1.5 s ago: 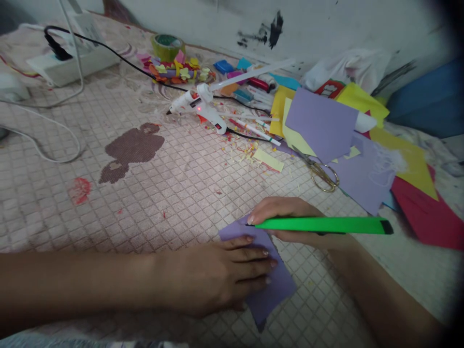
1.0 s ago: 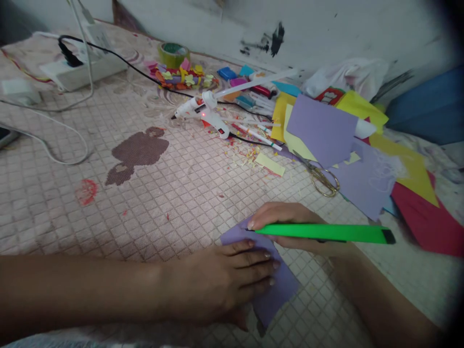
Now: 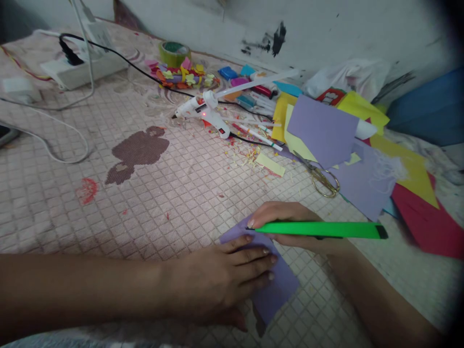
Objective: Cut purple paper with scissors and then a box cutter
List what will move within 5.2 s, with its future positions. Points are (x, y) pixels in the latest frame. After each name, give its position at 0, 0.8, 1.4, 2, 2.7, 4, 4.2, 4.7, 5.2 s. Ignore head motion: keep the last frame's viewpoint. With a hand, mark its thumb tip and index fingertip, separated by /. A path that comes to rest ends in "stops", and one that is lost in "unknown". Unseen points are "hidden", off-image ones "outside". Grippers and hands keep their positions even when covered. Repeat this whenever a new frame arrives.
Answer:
left hand: (251, 327)/(270, 279) (252, 328)/(271, 278) (256, 333)/(272, 276) (259, 334)/(273, 273) (255, 329)/(272, 276) (235, 245)/(247, 225) (232, 248)/(243, 228) (238, 243)/(249, 223) (237, 244)/(255, 217)

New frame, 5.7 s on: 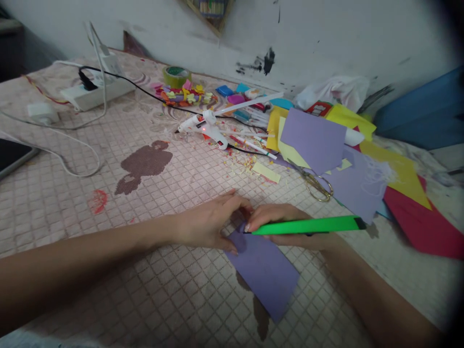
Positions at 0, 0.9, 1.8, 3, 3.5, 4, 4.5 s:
green box cutter: (307, 226) (309, 226) (295, 219) (293, 220) (295, 223) (295, 224) (298, 229)
small purple paper piece: (262, 268) (263, 267) (256, 259) stops
left hand: (239, 248)/(254, 214) (221, 280)/(245, 253) (218, 284)/(245, 250) (216, 277)/(242, 250) stops
right hand: (270, 241)/(249, 231) (268, 241)/(251, 232) (263, 239)/(239, 230) (263, 239)/(242, 229) (264, 241)/(243, 232) stops

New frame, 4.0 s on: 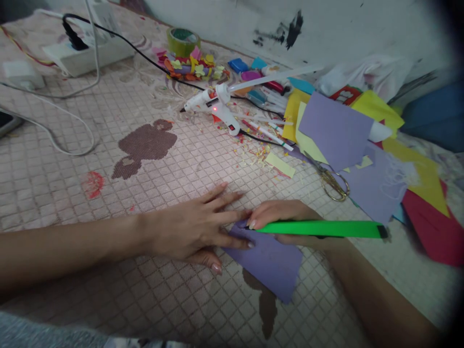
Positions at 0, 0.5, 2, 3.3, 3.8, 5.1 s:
green box cutter: (319, 228) (322, 234) (324, 246) (332, 265) (327, 255) (329, 256)
small purple paper piece: (265, 258) (265, 259) hidden (264, 253) (264, 253) (266, 249)
right hand: (280, 244)/(255, 228) (279, 247)/(255, 231) (277, 251)/(254, 233) (267, 249)/(249, 237) (274, 253)/(254, 234) (268, 247)/(253, 236)

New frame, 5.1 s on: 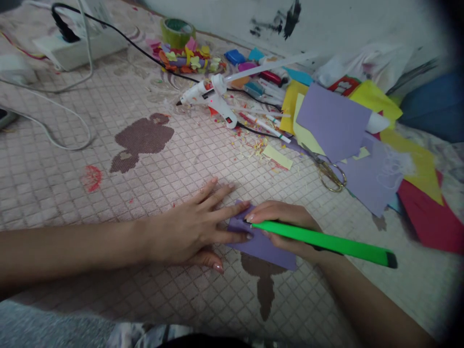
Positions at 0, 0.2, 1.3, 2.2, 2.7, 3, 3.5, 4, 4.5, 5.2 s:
green box cutter: (321, 241) (319, 239) (318, 234) (322, 239) (322, 238) (325, 246) (324, 248) (326, 252) (324, 249) (322, 242)
small purple paper piece: (262, 238) (262, 238) (262, 236) (263, 234) (262, 231) (262, 230) (260, 228) (260, 227) (259, 226) (259, 222)

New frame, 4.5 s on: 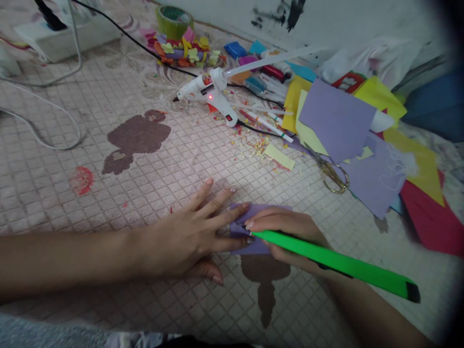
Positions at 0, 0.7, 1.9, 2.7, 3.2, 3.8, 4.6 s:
green box cutter: (332, 259) (329, 251) stops
small purple paper piece: (261, 229) (261, 225) (260, 222) (258, 219) (258, 217) (257, 216) (256, 213)

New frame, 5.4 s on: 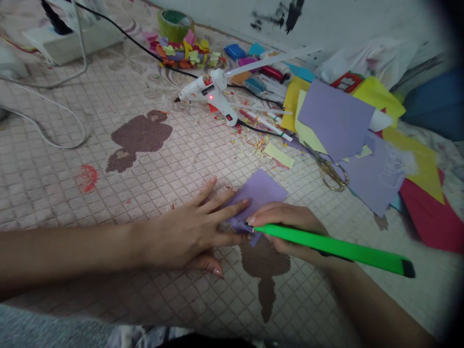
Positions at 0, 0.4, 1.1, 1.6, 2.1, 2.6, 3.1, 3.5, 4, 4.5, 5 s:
green box cutter: (331, 246) (331, 245) (331, 247) (333, 249) (332, 250) (333, 253) (331, 253) (331, 253) (337, 248) (331, 235) (328, 234)
small purple paper piece: (254, 208) (254, 207) (252, 205) (251, 204) (250, 205) (252, 206) (250, 207) (251, 208) (252, 205) (244, 202) (240, 200)
left hand: (225, 274)/(251, 239) (223, 273)/(252, 238) (219, 266)/(246, 234) (223, 272)/(249, 236) (214, 265)/(244, 231) (225, 226)/(243, 212) (261, 180)/(268, 174) (265, 176)/(263, 174) (259, 169)/(260, 170) (241, 166)/(241, 169) (228, 248)/(241, 227)

